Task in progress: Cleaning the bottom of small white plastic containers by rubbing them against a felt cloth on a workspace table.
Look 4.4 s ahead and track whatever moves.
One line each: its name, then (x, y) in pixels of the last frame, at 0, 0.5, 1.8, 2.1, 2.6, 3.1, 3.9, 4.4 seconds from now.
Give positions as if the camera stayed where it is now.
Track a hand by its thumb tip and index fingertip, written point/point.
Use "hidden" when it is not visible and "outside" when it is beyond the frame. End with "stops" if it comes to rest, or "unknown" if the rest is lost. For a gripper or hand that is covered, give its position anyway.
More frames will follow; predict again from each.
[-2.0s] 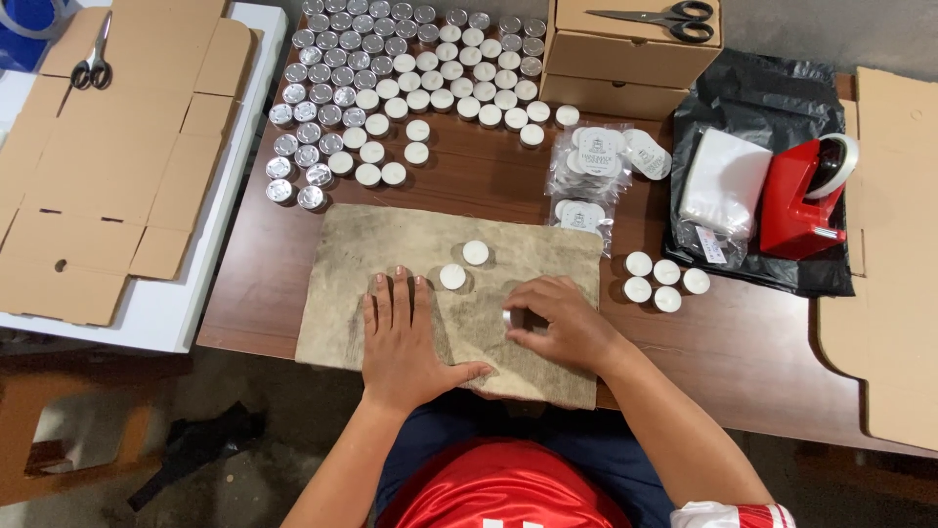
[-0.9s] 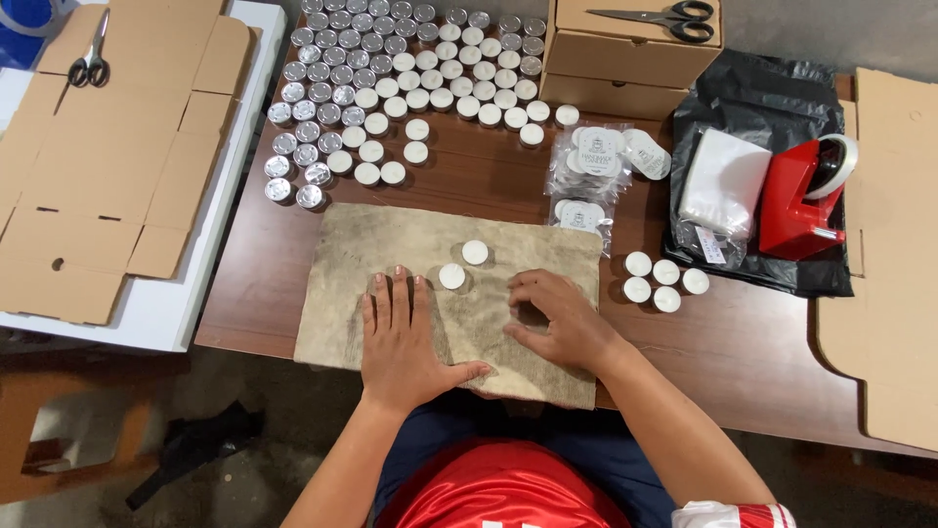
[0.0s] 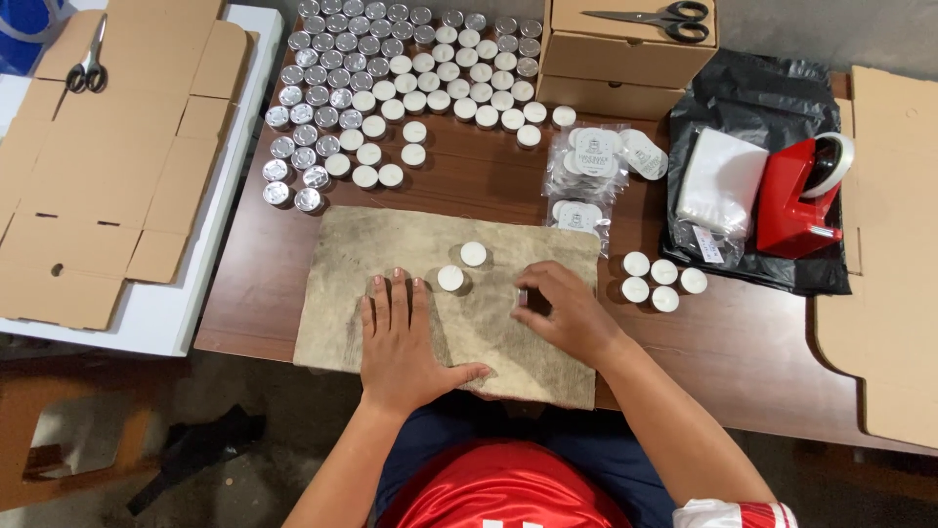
small white tealight candle in a metal cup: (523, 298) (525, 312) (518, 315) (517, 316) (522, 304) (522, 319) (528, 304) (523, 315)
right hand: (514, 313)/(518, 286) (514, 331)/(515, 302) (512, 327)/(510, 305) (512, 333)/(514, 307) (520, 319)/(515, 294) (519, 328)/(515, 307) (522, 317)/(523, 296) (518, 330)/(518, 306)

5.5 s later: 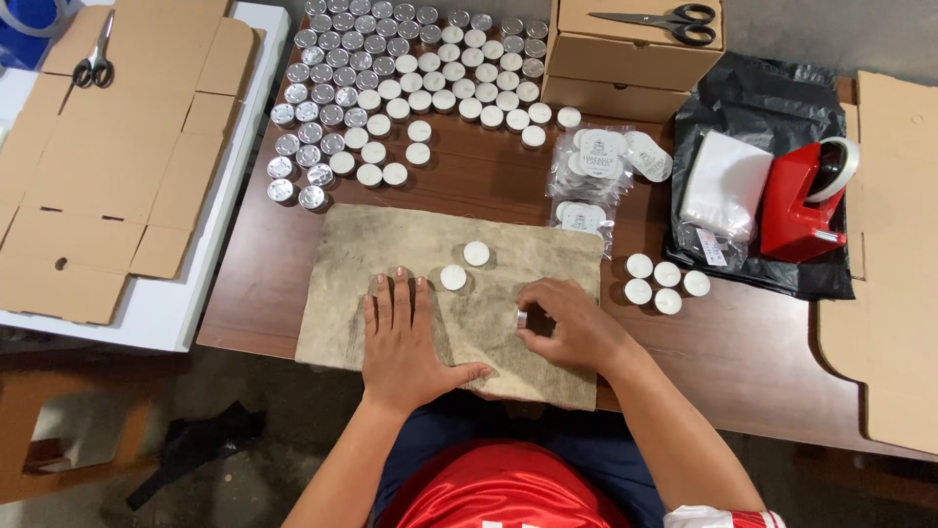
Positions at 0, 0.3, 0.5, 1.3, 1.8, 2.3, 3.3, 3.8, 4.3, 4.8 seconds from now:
small white tealight candle in a metal cup: (522, 320) (524, 318) (525, 308) (702, 314) stops
small white tealight candle in a metal cup: (476, 254) (476, 254) (476, 254) (476, 254) (476, 254) (474, 258) (492, 322) (490, 333) (498, 314) (496, 344)
right hand: (520, 331)/(520, 308) (521, 327)/(521, 309) (521, 322)/(520, 297) (681, 325)/(718, 303) (701, 331)/(732, 309) (481, 275)/(467, 236) (488, 333)/(486, 308) (487, 347)/(484, 321) (496, 330)/(496, 305) (495, 356)/(489, 330)

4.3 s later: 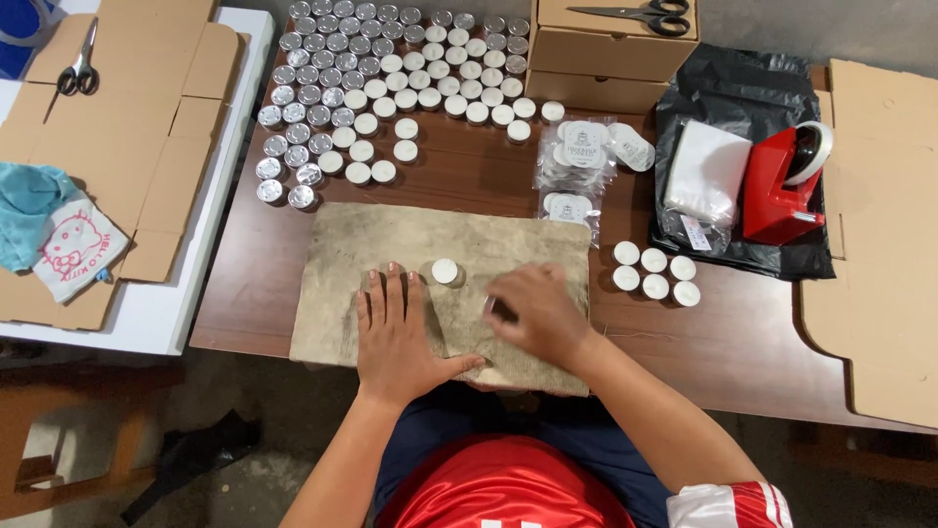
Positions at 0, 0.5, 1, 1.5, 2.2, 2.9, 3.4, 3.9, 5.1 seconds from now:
small white tealight candle in a metal cup: (490, 305) (489, 334) (498, 299) (496, 308) (506, 297) (499, 313) (503, 308) (500, 319) (518, 291)
right hand: (487, 321)/(487, 296) (488, 346)/(481, 321) (496, 313)/(492, 289) (489, 325)/(490, 296) (501, 316)/(500, 291) (495, 331)/(494, 305) (495, 323)/(498, 299) (497, 335)/(497, 308) (511, 307)/(510, 279)

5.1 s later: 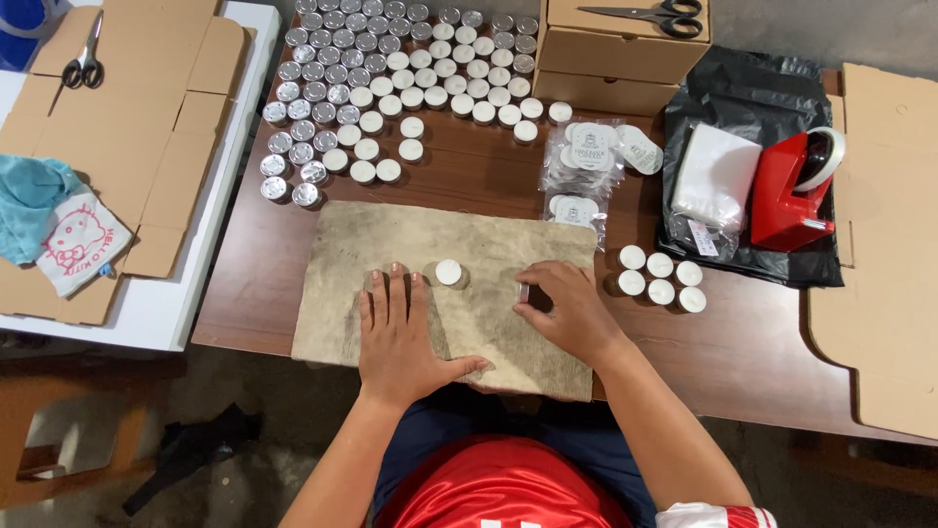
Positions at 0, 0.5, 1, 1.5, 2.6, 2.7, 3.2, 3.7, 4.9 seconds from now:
small white tealight candle in a metal cup: (523, 293) (509, 315) (524, 304) (523, 311) (530, 288) (529, 292) (527, 294) (508, 312) (524, 296)
right hand: (516, 308)/(516, 281) (510, 331)/(507, 304) (520, 315)/(522, 301) (520, 329)/(525, 301) (528, 305)/(527, 280) (524, 308)/(525, 280) (519, 306)/(526, 281) (496, 329)/(497, 301) (512, 309)/(512, 283)

